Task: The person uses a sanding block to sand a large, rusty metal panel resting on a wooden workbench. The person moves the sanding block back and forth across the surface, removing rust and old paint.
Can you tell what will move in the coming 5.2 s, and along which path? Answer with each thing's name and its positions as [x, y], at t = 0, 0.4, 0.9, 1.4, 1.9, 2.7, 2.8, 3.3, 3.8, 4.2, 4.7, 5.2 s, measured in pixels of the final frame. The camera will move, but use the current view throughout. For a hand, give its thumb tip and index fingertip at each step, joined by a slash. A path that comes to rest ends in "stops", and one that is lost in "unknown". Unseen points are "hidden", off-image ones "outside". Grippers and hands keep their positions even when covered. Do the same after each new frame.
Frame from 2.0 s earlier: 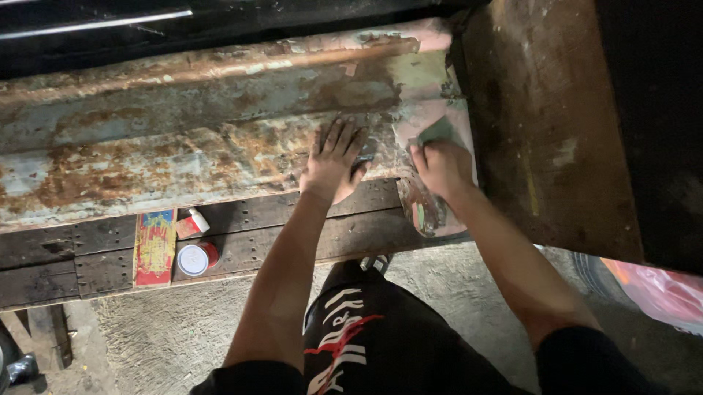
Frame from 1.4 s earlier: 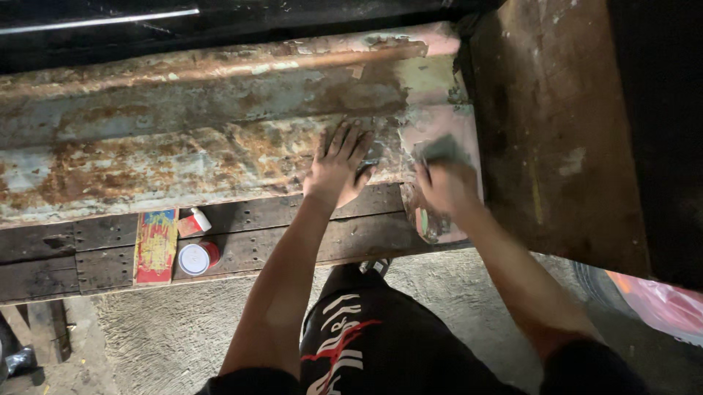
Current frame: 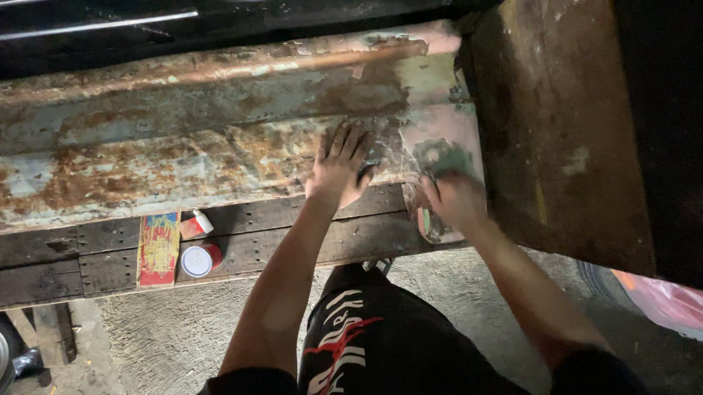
green sanding block: [450, 165] [454, 172] [439, 142] [446, 129] [449, 135] [467, 198] [469, 204] [468, 203] [468, 208] [469, 179] [471, 170] [479, 147]
right hand: [422, 180]/[439, 193] [427, 191]/[440, 200] [412, 163]/[428, 176] [414, 144]/[431, 156] [427, 164]/[443, 170] [447, 224]/[457, 227] [446, 226]/[457, 232] [444, 220]/[460, 230] [441, 223]/[457, 237] [442, 194]/[456, 209] [443, 180]/[453, 201] [453, 152]/[461, 166]

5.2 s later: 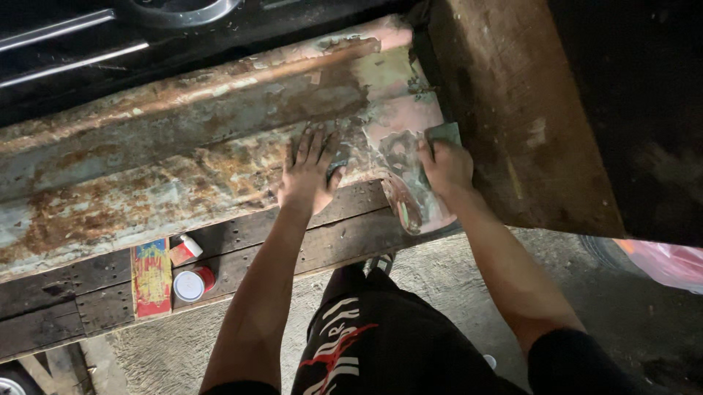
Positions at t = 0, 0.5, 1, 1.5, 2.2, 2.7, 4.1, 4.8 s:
green sanding block: [444, 136] [447, 131] [430, 138] [430, 140] [436, 211] [443, 211] [438, 195] [440, 209]
right hand: [418, 144]/[431, 156] [427, 135]/[435, 146] [412, 169]/[426, 181] [426, 173]/[422, 141] [422, 247]/[423, 213] [424, 242]/[428, 210] [420, 226]/[426, 194] [420, 238]/[424, 206]

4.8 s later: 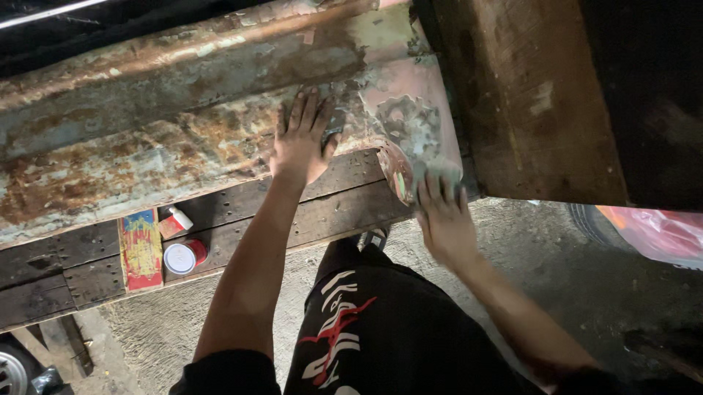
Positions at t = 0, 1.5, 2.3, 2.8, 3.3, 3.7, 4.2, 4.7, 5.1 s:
green sanding block: [438, 180] [443, 185] [450, 140] [448, 138] [446, 140] [441, 182] [440, 178] [429, 142] [412, 91]
right hand: [417, 210]/[422, 177] [422, 214]/[429, 184] [428, 167]/[434, 141] [428, 164]/[438, 133] [424, 167]/[435, 134] [420, 208]/[429, 177] [419, 208]/[425, 175] [411, 174]/[416, 144] [390, 115]/[394, 79]

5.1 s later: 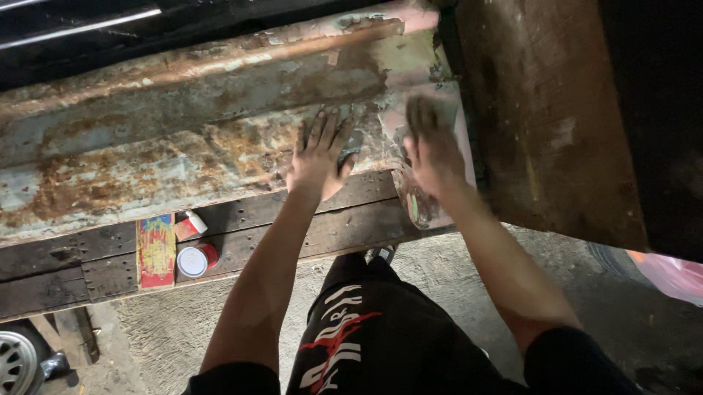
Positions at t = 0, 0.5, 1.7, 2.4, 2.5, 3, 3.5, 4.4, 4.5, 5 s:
green sanding block: [431, 113] [415, 99] [416, 58] [447, 73] [448, 74] [429, 86] [408, 121] [445, 183] [447, 149] [444, 160]
left hand: [354, 156]/[348, 118] [355, 158]/[348, 121] [357, 163]/[350, 123] [349, 148]/[321, 110] [348, 148]/[323, 113] [346, 148]/[321, 113] [345, 146]/[323, 113] [340, 148]/[319, 115] [341, 146]/[322, 114] [346, 153]/[327, 120]
right hand: [408, 135]/[414, 99] [387, 126]/[396, 97] [386, 75]/[393, 57] [423, 91]/[428, 66] [422, 89]/[428, 65] [409, 108]/[416, 83] [394, 156]/[395, 119] [426, 213]/[431, 181] [427, 174]/[437, 143] [425, 191]/[435, 160]

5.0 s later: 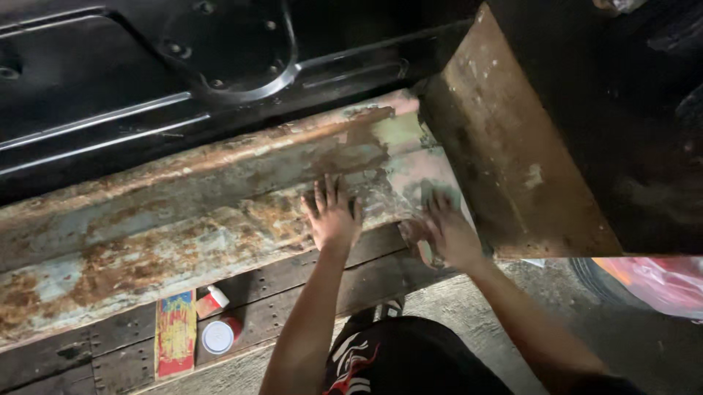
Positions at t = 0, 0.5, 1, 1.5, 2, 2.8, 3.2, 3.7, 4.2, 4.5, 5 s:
green sanding block: [440, 197] [453, 232] [431, 182] [411, 175] [401, 182] [397, 172] [424, 193] [414, 192] [400, 171] [430, 199] [406, 188]
left hand: [359, 202]/[338, 177] [359, 202]/[342, 181] [358, 205]/[344, 185] [357, 206]/[346, 184] [354, 207]/[342, 183] [340, 220]/[324, 190] stops
right hand: [430, 225]/[432, 198] [444, 256]/[446, 230] [421, 204]/[423, 183] [398, 200]/[398, 178] [390, 211]/[388, 186] [386, 199]/[384, 174] [411, 222]/[409, 194] [401, 219]/[401, 191] [387, 197]/[389, 174] [412, 223]/[416, 195] [394, 214]/[393, 186]

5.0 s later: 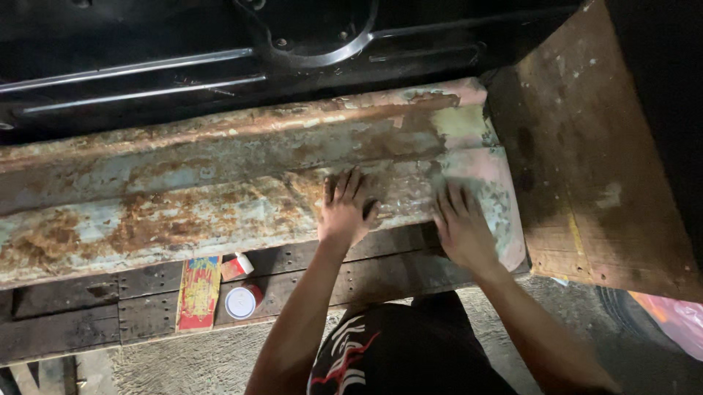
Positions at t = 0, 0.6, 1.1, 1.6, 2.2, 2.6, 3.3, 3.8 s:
green sanding block: [456, 193] [465, 194] [451, 165] [466, 156] [484, 163] [498, 229] [491, 206] [506, 169]
right hand: [436, 217]/[442, 188] [449, 220]/[453, 192] [430, 188]/[438, 161] [448, 176]/[455, 151] [464, 185]/[471, 160] [485, 258]/[488, 228] [474, 241]/[477, 213] [494, 191]/[499, 168]

